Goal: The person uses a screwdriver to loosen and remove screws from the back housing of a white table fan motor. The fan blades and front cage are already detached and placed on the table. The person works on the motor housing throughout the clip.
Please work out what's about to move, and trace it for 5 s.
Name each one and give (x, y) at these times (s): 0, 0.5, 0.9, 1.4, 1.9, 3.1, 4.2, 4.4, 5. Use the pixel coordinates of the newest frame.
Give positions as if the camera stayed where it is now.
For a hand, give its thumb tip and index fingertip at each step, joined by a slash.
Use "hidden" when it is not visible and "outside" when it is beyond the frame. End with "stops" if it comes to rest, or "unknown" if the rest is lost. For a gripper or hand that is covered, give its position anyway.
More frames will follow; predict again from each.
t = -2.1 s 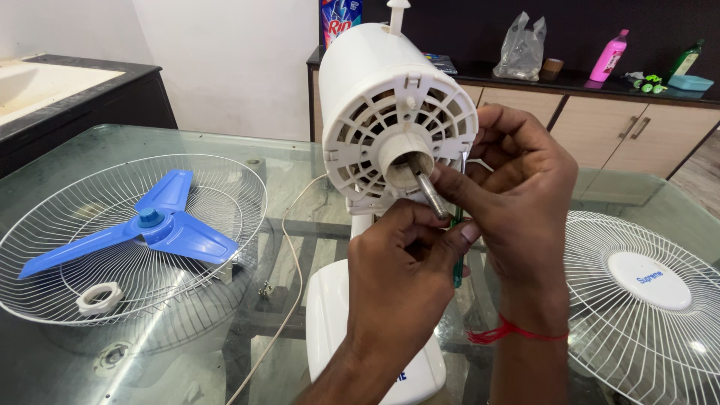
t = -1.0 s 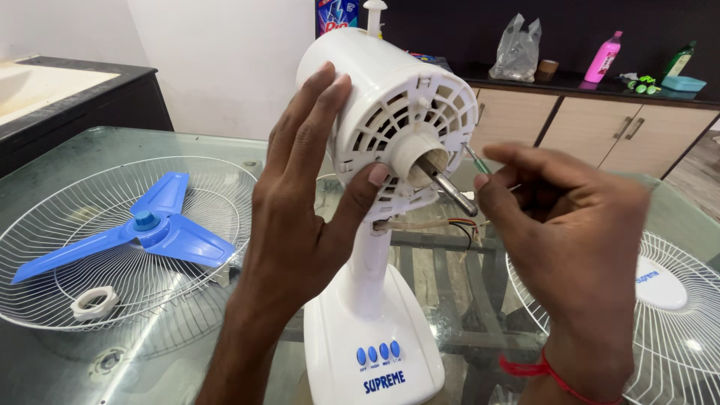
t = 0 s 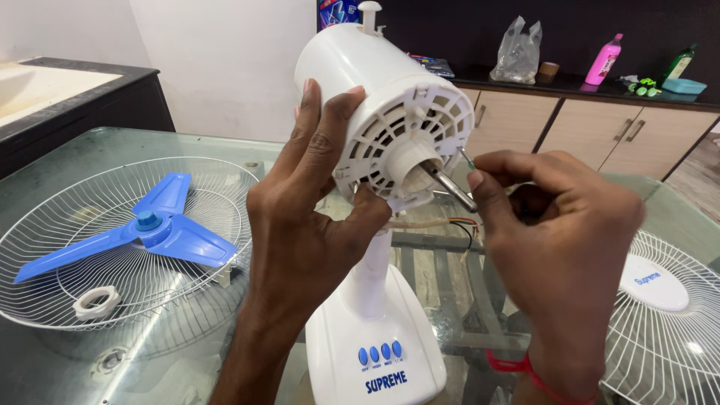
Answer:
green-handled screwdriver: (472, 166) (475, 170) (489, 223) (501, 220) (464, 172) (470, 175) (465, 184) (470, 207) (465, 218)
white table fan motor head: (385, 114) (385, 112) (370, 118) (385, 114) (380, 113) (388, 114) (376, 115) stops
left hand: (372, 190)/(349, 87) (369, 184)/(338, 89) (433, 235)/(389, 213) (388, 185)/(335, 113) (373, 191)/(337, 98) (361, 195)/(335, 101) (358, 197)/(307, 124) (444, 282)/(430, 278) (487, 268)/(478, 244)
right hand: (475, 173)/(482, 162) (479, 177)/(484, 174) (462, 187)/(463, 174) (480, 182)/(484, 181) (465, 173)/(468, 174) (472, 180)/(472, 175) (473, 184)/(469, 180) (471, 178)/(472, 173) (463, 187)/(468, 169)

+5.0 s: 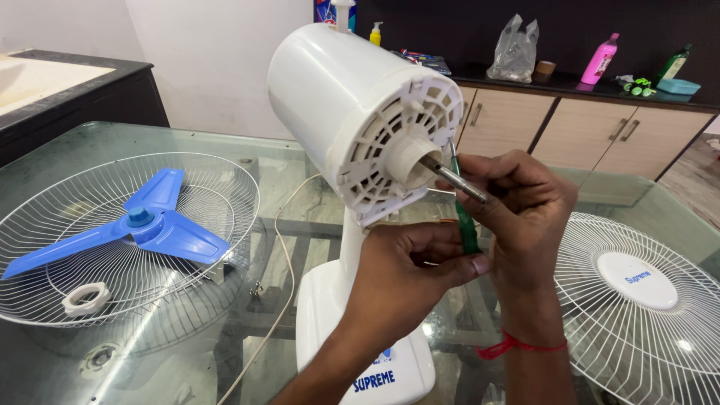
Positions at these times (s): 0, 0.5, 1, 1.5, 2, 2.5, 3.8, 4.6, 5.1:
green-handled screwdriver: (464, 214) (465, 211) (460, 221) (456, 220) (456, 222) (445, 229) (468, 237) (452, 225) (449, 222)
white table fan motor head: (367, 114) (370, 111) (385, 113) (385, 111) (382, 109) (385, 112) (394, 111) stops
left hand: (485, 265)/(476, 241) (488, 270)/(474, 252) (474, 281)/(464, 277) (467, 277)/(458, 273) (468, 277)/(460, 273) (451, 274)/(446, 280) (485, 281)/(490, 295) (455, 261)/(459, 265) (452, 255)/(455, 255)
right hand: (462, 182)/(467, 165) (455, 175)/(458, 104) (446, 165)/(457, 119) (437, 152)/(455, 116) (423, 156)/(442, 121) (421, 159)/(444, 131) (482, 139)/(458, 133) (496, 165)/(460, 130) (440, 163)/(465, 135)

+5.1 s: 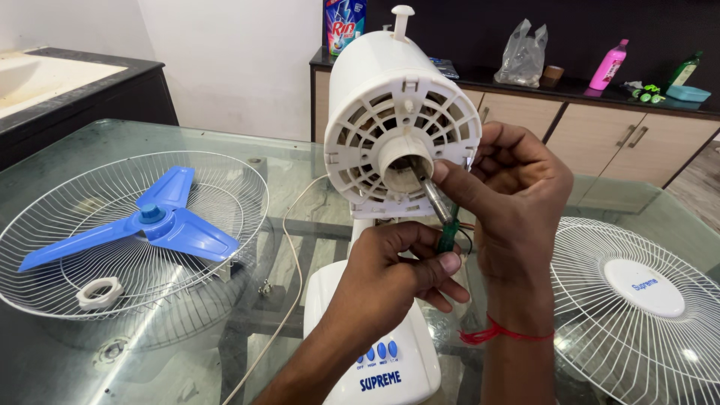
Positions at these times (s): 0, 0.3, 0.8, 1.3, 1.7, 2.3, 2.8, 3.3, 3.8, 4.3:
green-handled screwdriver: (451, 224) (450, 224) (446, 224) (448, 228) (448, 226) (465, 228) (463, 227) (501, 242) (515, 189) (591, 167)
left hand: (454, 256)/(457, 257) (451, 255)/(453, 255) (448, 257)/(451, 255) (452, 263)/(454, 259) (452, 262)/(455, 258) (474, 269)/(479, 270) (477, 270)/(481, 271) (488, 256)/(443, 236) (370, 168)/(327, 148) (388, 204)/(365, 132)
right hand: (442, 166)/(467, 138) (436, 165)/(460, 141) (424, 166)/(450, 141) (423, 168)/(449, 148) (427, 167)/(466, 135) (438, 169)/(464, 124) (430, 158)/(455, 121) (473, 181)/(483, 179) (525, 219)/(528, 196) (572, 185)/(590, 156)

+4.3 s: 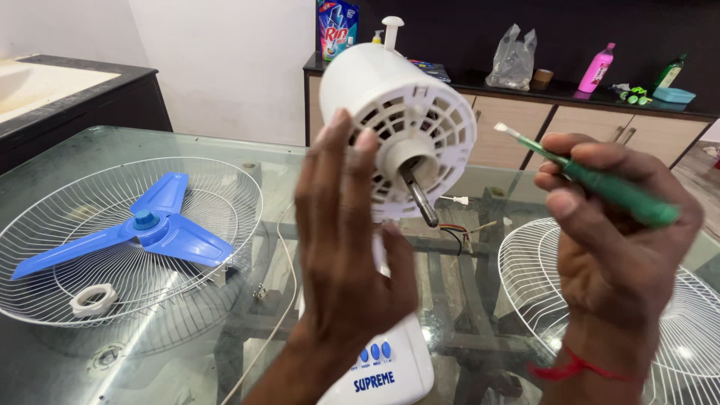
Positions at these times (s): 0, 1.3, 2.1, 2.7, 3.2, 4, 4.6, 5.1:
green-handled screwdriver: (579, 171) (570, 205) (550, 218) (557, 180) (567, 126) (558, 140) (561, 142) (532, 158)
left hand: (384, 208)/(361, 139) (453, 184)/(394, 117) (458, 185)/(399, 125) (429, 190)/(406, 130) (464, 183)/(400, 125) (446, 178)/(314, 147) (443, 176)/(336, 186) (444, 185)/(345, 181)
right hand: (562, 188)/(579, 160) (551, 200)/(683, 241) (524, 198)/(668, 224) (532, 166)/(692, 171) (536, 118)/(688, 81) (527, 150)/(658, 123) (533, 144)/(664, 107) (549, 148)/(592, 133)

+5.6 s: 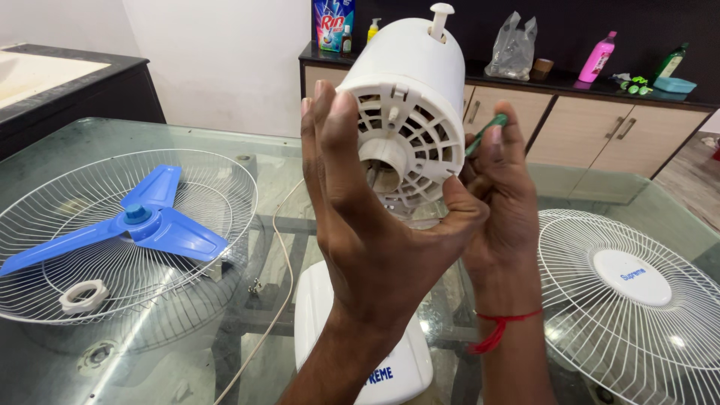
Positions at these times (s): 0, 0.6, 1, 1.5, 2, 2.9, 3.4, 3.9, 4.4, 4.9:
green-handled screwdriver: (481, 137) (485, 117) (492, 149) (491, 155) (481, 157) (470, 163) (490, 157) (478, 169) (491, 179) (491, 177)
white table fan motor head: (403, 109) (407, 105) (406, 107) (412, 105) (412, 104) (411, 113) (415, 117) (420, 122) stops
left hand: (446, 166)/(346, 125) (448, 176)/(357, 98) (443, 181)/(370, 93) (439, 186)/(360, 99) (438, 188)/(353, 97) (409, 192)/(335, 78) (410, 194)/(346, 82) (407, 197)/(349, 86) (402, 199)/(345, 84) (404, 204)/(350, 85)
right hand: (498, 131)/(495, 103) (485, 136)/(479, 127) (490, 166)/(493, 143) (489, 165)/(494, 150) (485, 157)/(477, 156) (475, 151)/(461, 158) (459, 178)/(475, 152) (427, 222)/(467, 168) (426, 204)/(492, 173) (438, 189)/(465, 180)

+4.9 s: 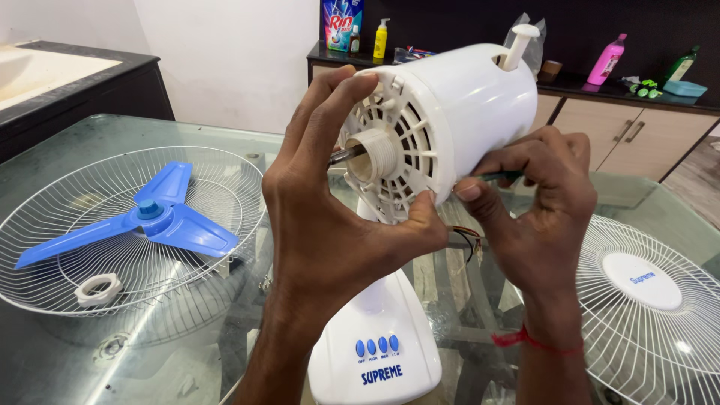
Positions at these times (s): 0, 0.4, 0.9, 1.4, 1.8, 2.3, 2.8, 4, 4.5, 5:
green-handled screwdriver: (504, 175) (550, 207) (558, 142) (581, 135) (581, 127) (578, 50) (549, 143) stops
white table fan motor head: (439, 121) (434, 118) (431, 119) (433, 113) (416, 99) (411, 99) (417, 99) (421, 101) stops
left hand: (418, 201)/(369, 83) (422, 199)/(371, 88) (409, 193)/(356, 69) (435, 183)/(365, 59) (461, 202)/(395, 80) (397, 114)/(383, 58) (427, 102)/(421, 56) (428, 107)/(427, 78) (427, 109)/(426, 74) (434, 104)/(423, 91)
right hand: (451, 187)/(477, 179) (462, 195)/(510, 194) (582, 135)/(566, 121) (615, 136)/(640, 120) (610, 148)/(631, 127) (608, 69)/(635, 27) (549, 151)/(621, 150) (548, 140)/(604, 152) (547, 165)/(601, 147) (554, 152)/(590, 145)

